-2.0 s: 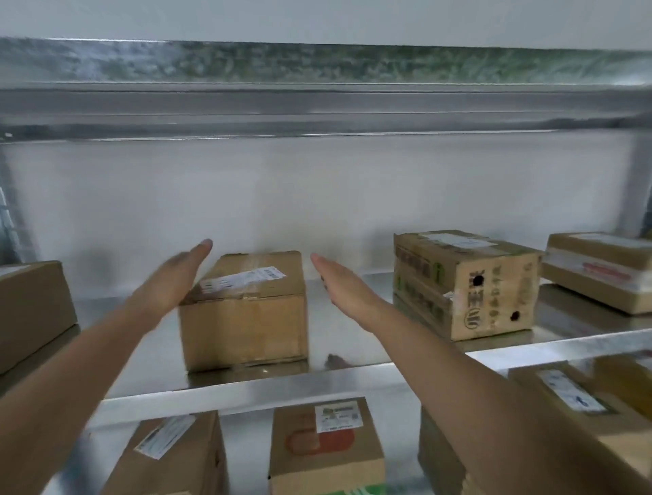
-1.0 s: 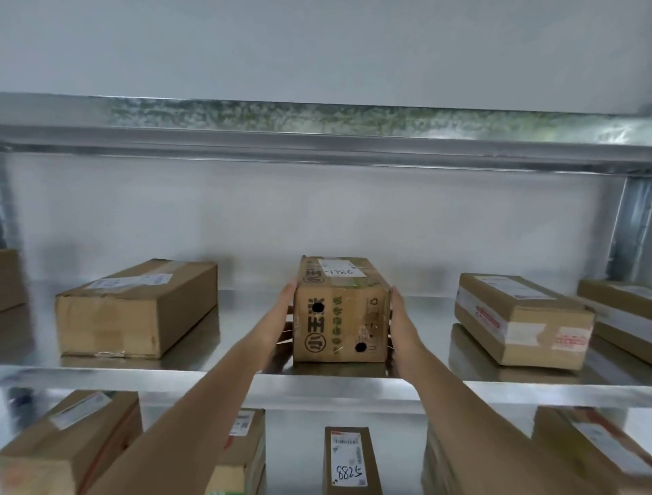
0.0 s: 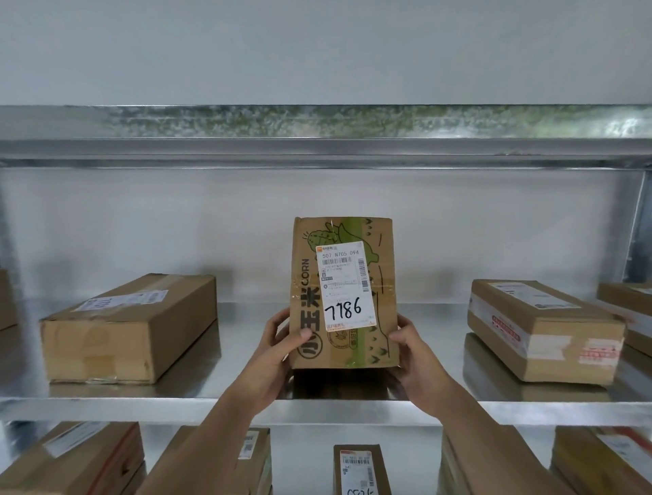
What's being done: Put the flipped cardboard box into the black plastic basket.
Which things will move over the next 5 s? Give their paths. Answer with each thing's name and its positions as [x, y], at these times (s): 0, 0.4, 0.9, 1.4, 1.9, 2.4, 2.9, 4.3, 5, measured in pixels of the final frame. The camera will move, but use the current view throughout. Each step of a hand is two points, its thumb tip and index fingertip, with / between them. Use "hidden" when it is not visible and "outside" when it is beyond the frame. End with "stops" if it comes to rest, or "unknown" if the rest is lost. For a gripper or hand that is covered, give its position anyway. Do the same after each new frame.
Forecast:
left hand: [313, 336]/[302, 313] [320, 347]/[302, 311] [298, 319]/[303, 308] [304, 315]/[313, 308] [328, 331]/[315, 303] [307, 325]/[308, 307] [287, 309]/[308, 309] [290, 314]/[283, 312] [319, 333]/[315, 308]
right hand: [386, 339]/[379, 317] [381, 331]/[378, 314] [387, 321]/[378, 316] [366, 332]/[369, 306] [368, 328]/[368, 305] [378, 326]/[384, 317] [375, 329]/[372, 305] [377, 329]/[371, 318] [377, 326]/[370, 309]

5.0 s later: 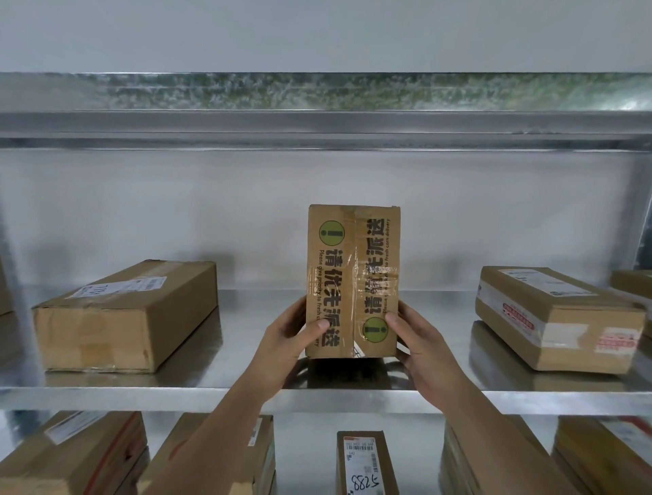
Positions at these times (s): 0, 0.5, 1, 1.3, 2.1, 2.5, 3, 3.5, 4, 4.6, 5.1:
corn-printed cardboard box: [352, 282] [351, 283] [347, 264] [362, 280] [357, 281] [355, 266] [355, 278] [355, 268] [332, 274] [344, 295] [352, 320]
left hand: [325, 322]/[321, 295] [324, 323]/[317, 294] [311, 329]/[313, 299] [296, 322]/[309, 300] [301, 310]/[311, 303] [293, 295]/[305, 289] [303, 296]/[318, 290] [360, 309]/[335, 261] [277, 297]/[308, 282] [282, 271]/[324, 280] [299, 271]/[339, 293]
right hand: [386, 314]/[379, 297] [384, 317]/[377, 298] [379, 326]/[381, 302] [383, 341]/[373, 321] [387, 351]/[375, 328] [376, 320]/[372, 303] [389, 308]/[384, 296] [412, 282]/[385, 282] [353, 247]/[401, 245] [380, 264]/[370, 255] [411, 285]/[374, 300]

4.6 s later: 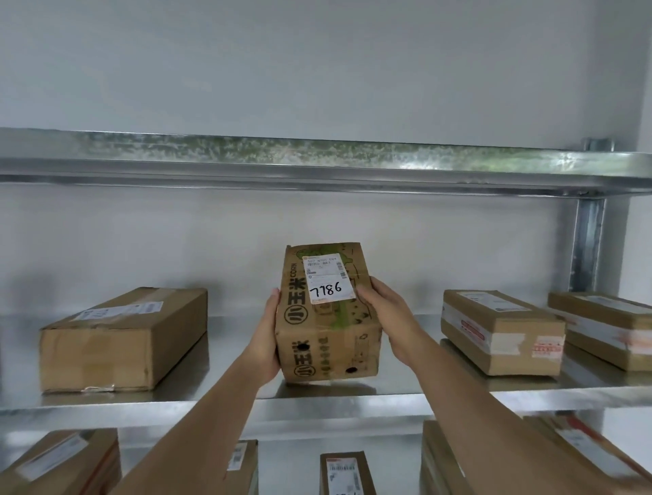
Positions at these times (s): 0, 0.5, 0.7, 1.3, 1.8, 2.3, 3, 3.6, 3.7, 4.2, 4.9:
corn-printed cardboard box: [328, 312] [336, 335] [337, 336] [329, 333] [400, 351] hidden hidden outside outside outside outside
left hand: [276, 293]/[311, 301] [289, 293]/[323, 312] [292, 294]/[325, 313] [286, 290]/[321, 310] [321, 278]/[363, 299] outside unknown
right hand: [357, 285]/[350, 278] [384, 304]/[354, 318] [378, 308]/[348, 325] [374, 302]/[348, 314] [439, 286]/[399, 303] outside unknown

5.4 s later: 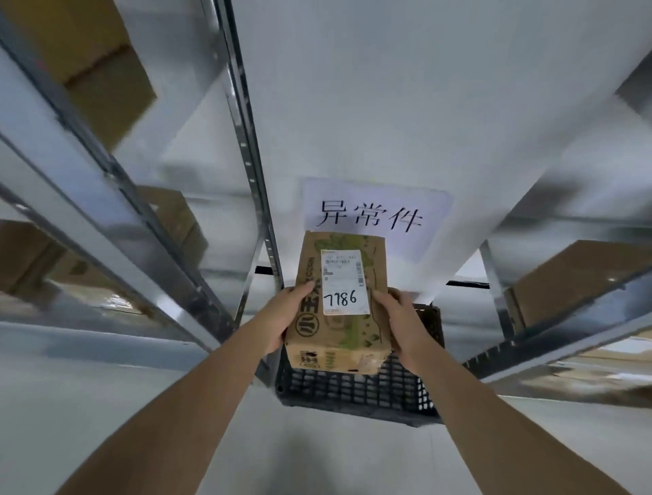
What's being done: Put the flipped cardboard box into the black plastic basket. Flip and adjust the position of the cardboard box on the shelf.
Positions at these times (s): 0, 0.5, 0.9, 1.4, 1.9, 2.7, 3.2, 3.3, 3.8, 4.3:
corn-printed cardboard box: [340, 302] [330, 336] [325, 345] [322, 347] [324, 347] hidden hidden hidden hidden hidden
left hand: [312, 283]/[321, 298] [312, 322]/[316, 329] [309, 333]/[304, 329] [310, 346]/[309, 325] [309, 355]/[308, 324] unknown
right hand: [372, 293]/[378, 293] [353, 330]/[353, 325] [346, 344]/[345, 339] [340, 347]/[338, 340] [339, 345]/[341, 340] outside unknown

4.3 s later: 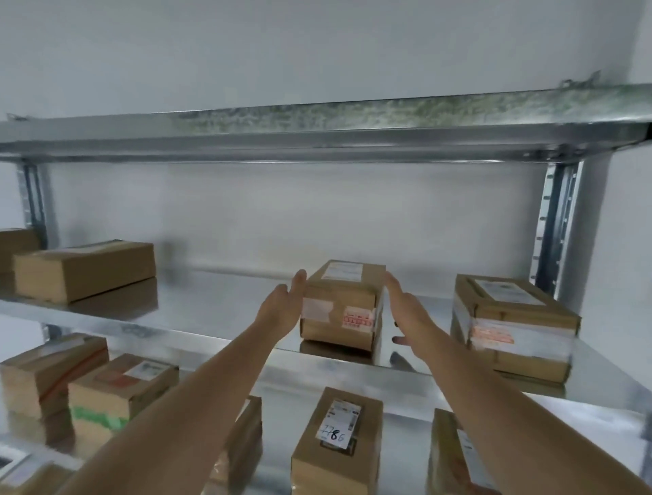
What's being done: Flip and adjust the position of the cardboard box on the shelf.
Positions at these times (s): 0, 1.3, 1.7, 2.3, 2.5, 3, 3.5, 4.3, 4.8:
small cardboard box with red-printed white tape: [343, 303] [346, 278] [347, 278] [344, 270] stops
left hand: [302, 266]/[294, 291] [307, 299]/[314, 281] [306, 297]/[315, 283] [315, 301]/[316, 275] [309, 293]/[312, 277] [308, 289]/[315, 278] [306, 283]/[323, 280] [308, 288]/[322, 280] [298, 290]/[302, 281]
right hand: [390, 273]/[387, 297] [356, 297]/[365, 284] [362, 299]/[363, 289] [356, 281]/[365, 284] [368, 282]/[368, 280] [367, 288]/[370, 285] [357, 290]/[367, 281] [363, 300]/[372, 286] [364, 290]/[370, 287]

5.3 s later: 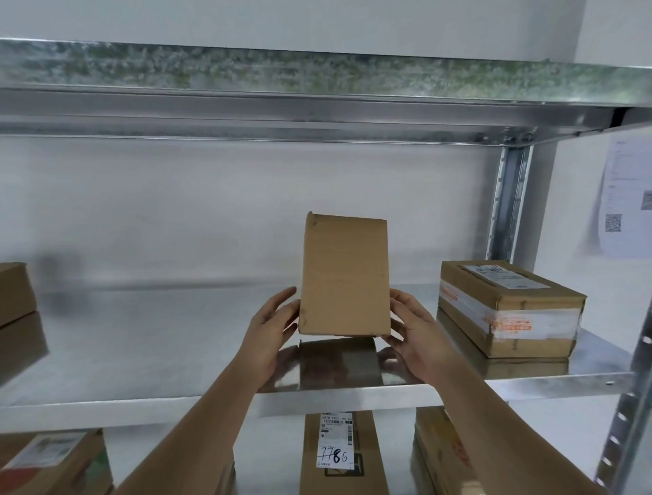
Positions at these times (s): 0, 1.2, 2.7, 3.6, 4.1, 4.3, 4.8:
left hand: [293, 304]/[301, 291] [301, 294]/[297, 282] [305, 300]/[316, 290] [305, 293]/[313, 287] [307, 306]/[310, 300] [307, 304]/[310, 299] [303, 298]/[309, 295]
right hand: [388, 300]/[378, 294] [390, 292]/[380, 285] [381, 298]/[373, 287] [381, 297]/[374, 293] [369, 313]/[367, 299] [370, 314]/[367, 300] [383, 302]/[370, 287]

